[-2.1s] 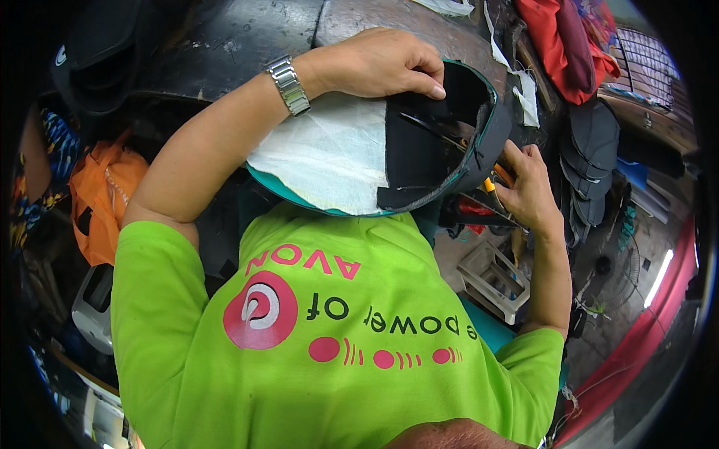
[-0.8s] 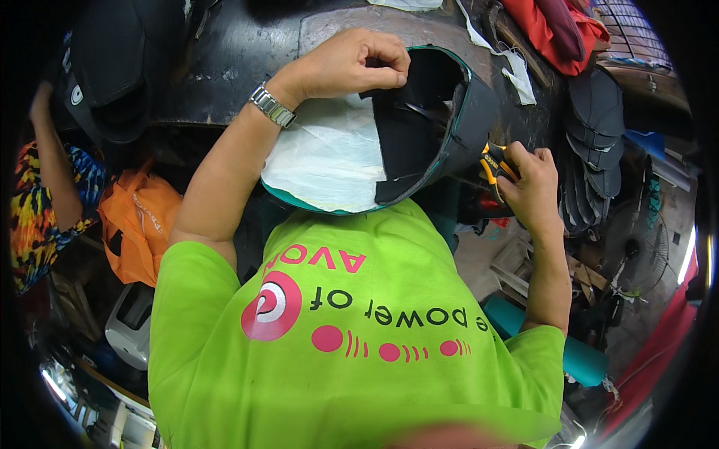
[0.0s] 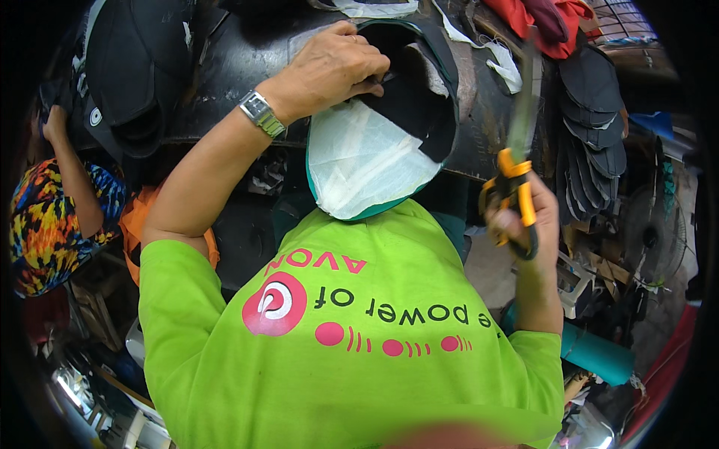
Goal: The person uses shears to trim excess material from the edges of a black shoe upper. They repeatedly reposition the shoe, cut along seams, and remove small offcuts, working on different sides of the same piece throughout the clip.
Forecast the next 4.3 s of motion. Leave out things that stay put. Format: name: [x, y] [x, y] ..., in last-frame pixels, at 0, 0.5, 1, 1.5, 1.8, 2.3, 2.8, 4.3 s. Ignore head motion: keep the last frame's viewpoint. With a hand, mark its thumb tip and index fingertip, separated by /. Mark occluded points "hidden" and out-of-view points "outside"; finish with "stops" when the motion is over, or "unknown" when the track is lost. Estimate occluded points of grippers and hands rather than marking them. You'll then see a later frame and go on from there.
black shoe upper with white lining and teal edge: [384, 118] [426, 97] [429, 90] [434, 75] [430, 68] [431, 55] [431, 52] [421, 74]
shears with orange and black handles: [516, 159] [468, 115] [468, 110] [479, 95] [483, 84] [501, 59] [490, 56] [461, 110]
left hand: [375, 89]/[370, 76] [375, 93]/[380, 79] [385, 74]/[387, 67] [388, 68]/[386, 65] [391, 64]/[388, 61] [385, 50]/[384, 48] [380, 46]/[386, 44] [386, 55]/[390, 46]
right hand: [487, 212]/[497, 188] [459, 151]/[480, 151] [493, 146]/[504, 127] [511, 129]/[515, 103] [517, 119]/[518, 91] [547, 88]/[540, 53] [534, 81]/[531, 51] [484, 141]/[490, 123]

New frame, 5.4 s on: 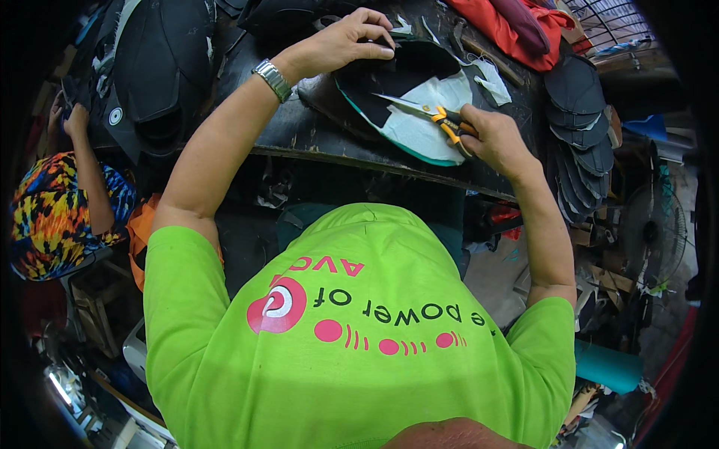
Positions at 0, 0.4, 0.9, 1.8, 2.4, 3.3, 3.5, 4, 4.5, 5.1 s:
black shoe upper with white lining and teal edge: [407, 95] [412, 95] [412, 95] [416, 76] [395, 104] [423, 103] [417, 96] [418, 100] [399, 113] [397, 122]
shears with orange and black handles: [438, 116] [474, 120] [479, 114] [528, 121] [508, 132] [467, 224] [464, 221] [474, 217] [452, 215] [451, 200]
left hand: [388, 62]/[389, 60] [351, 50]/[360, 51] [355, 177]/[351, 158] [406, 148]/[406, 116] [356, 127]/[373, 77] [408, 116]/[412, 110] [415, 128]/[424, 112] [409, 126]/[415, 119] [396, 135]/[397, 127] [389, 149]/[395, 139]
right hand: [462, 138]/[467, 121] [485, 150]/[496, 137] [477, 146]/[487, 136] [509, 142]/[516, 140] [499, 158]/[505, 157] [476, 249]/[476, 239] [478, 242]/[462, 232] [485, 240]/[466, 230] [479, 237]/[453, 231] [486, 202]/[452, 224]

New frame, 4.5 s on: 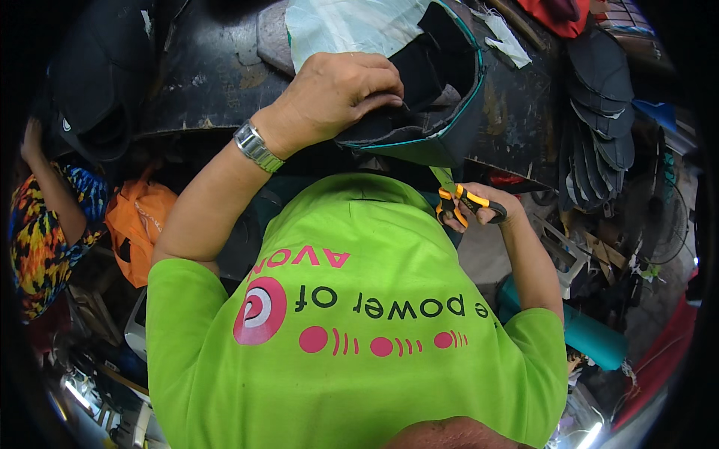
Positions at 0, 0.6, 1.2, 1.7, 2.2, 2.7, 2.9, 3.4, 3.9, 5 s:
black shoe upper with white lining and teal edge: [395, 73] [390, 85] [391, 82] [392, 90] [392, 89] [398, 86] [396, 82] [397, 82] [398, 79] [362, 17]
shears with orange and black handles: [454, 193] [454, 176] [449, 177] [445, 184] [437, 178] [436, 178] [442, 181] [430, 173] [426, 170] [478, 169]
left hand: [390, 101]/[392, 91] [382, 120]/[390, 108] [374, 123]/[383, 111] [373, 134]/[391, 122] [374, 136]/[384, 122] [375, 122]/[379, 111] [374, 109]/[374, 99] [366, 126]/[365, 123] [360, 105]/[359, 99] [362, 20]/[362, 19]
right hand: [484, 225]/[453, 209] [495, 186]/[453, 203] [476, 201]/[439, 199] [485, 206]/[446, 214] [470, 200]/[439, 207] [464, 207]/[438, 213] [479, 207]/[442, 215] [466, 191]/[441, 210] [448, 196]/[442, 203] [498, 198]/[466, 198]

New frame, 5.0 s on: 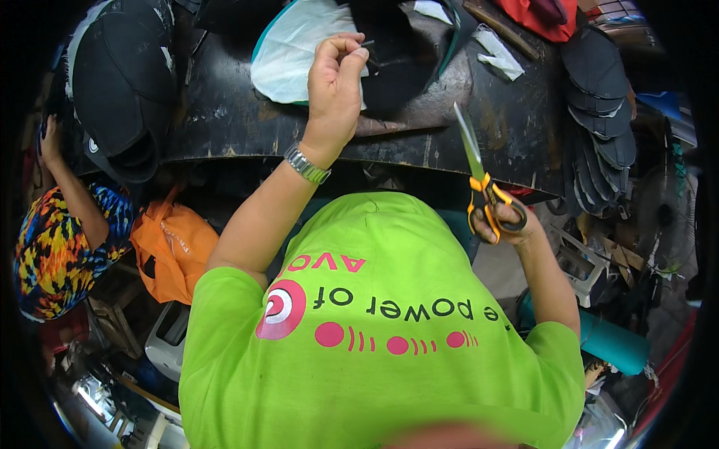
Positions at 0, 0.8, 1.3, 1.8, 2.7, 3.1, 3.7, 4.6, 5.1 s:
black shoe upper with white lining and teal edge: [359, 51] [362, 32] [358, 31] [357, 32] [362, 34] [359, 24] [388, 33] [364, 66] [399, 119]
shears with orange and black handles: [481, 183] [404, 136] [395, 136] [395, 133] [413, 129] [473, 120] [488, 124] [469, 168] [440, 195]
small black offcut strip: hidden hidden hidden [362, 33] [362, 52] hidden hidden hidden hidden
left hand: [361, 53]/[361, 52] [402, 50]/[384, 23] [384, 39]/[356, 36] [366, 42]/[354, 44] [373, 70]/[363, 74] [376, 112]/[381, 75] [329, 13]/outside [431, 85]/[427, 62] [414, 138]/[429, 109]
right hand: [500, 209]/[472, 212] [433, 142]/[392, 175] [427, 147]/[383, 178] [426, 139]/[383, 174] [435, 147]/[403, 173] [459, 151]/[429, 145] [463, 149]/[451, 152] [448, 195]/[449, 191] [436, 214]/[417, 214]

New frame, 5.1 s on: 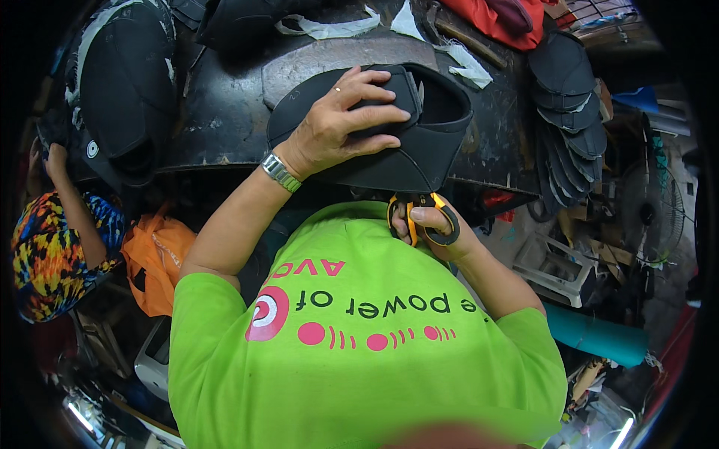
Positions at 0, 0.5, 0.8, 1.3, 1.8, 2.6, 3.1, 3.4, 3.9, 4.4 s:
black shoe upper with white lining and teal edge: [376, 126] [380, 125] [379, 125] [377, 128] [375, 128] [377, 127] [377, 104] [390, 103] [406, 131] [436, 94]
shears with orange and black handles: [417, 193] [426, 199] [431, 198] [442, 199] [446, 194] [444, 194] [506, 150] [492, 136] [485, 155] [485, 155]
left hand: [391, 143]/[403, 116] [386, 142]/[409, 126] [388, 141]/[411, 125] [389, 144]/[411, 127] [390, 146]/[412, 130] [389, 143]/[407, 121] [363, 120]/[348, 62] [355, 138]/[338, 74] [366, 132]/[349, 75] [382, 103]/[371, 54]
right hand: [414, 211]/[398, 214] [416, 210]/[409, 205] [416, 208]/[414, 203] [418, 210]/[419, 201] [414, 196]/[417, 184] [417, 198]/[427, 194] [500, 179]/[523, 177] [496, 147]/[511, 123] [456, 80]/[457, 48] [464, 96]/[469, 78]

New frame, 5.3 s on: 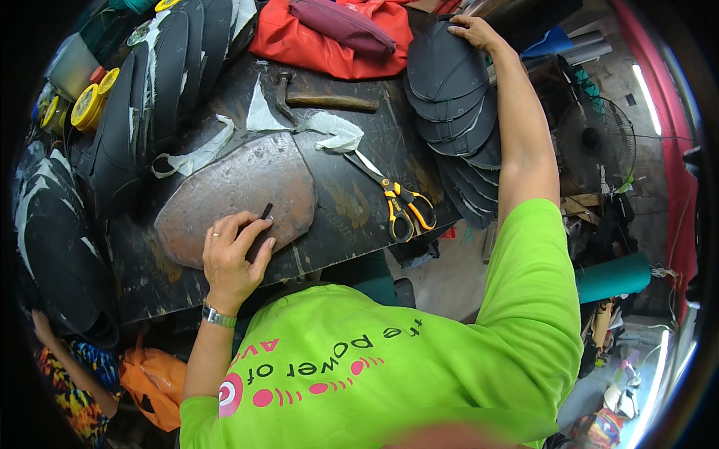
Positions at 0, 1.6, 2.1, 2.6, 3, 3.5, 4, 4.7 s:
black shoe upper with white lining and teal edge: [446, 62] [430, 88] stops
shears with orange and black handles: [390, 189] [398, 173] [405, 180] [364, 194] [329, 194] [327, 204] [335, 217] [329, 234]
black shoe upper with ragged white lining: [116, 140] [116, 140] [203, 214] [207, 216] [210, 222] [206, 232] [204, 237] [189, 249]
left hand: [269, 241]/[264, 224] [116, 203]/[106, 195] [229, 262]/[230, 256] [223, 259]/[234, 244] [222, 260]/[233, 243] [195, 263]/[204, 233] [191, 270]/[202, 242] [153, 287]/[165, 255]
right hand: [445, 27]/[443, 20] [402, 204]/[410, 184] [417, 217]/[422, 196] [377, 246]/[368, 207] [350, 240]/[335, 213] [347, 248]/[335, 219] [336, 265]/[335, 232] [327, 278]/[324, 244]

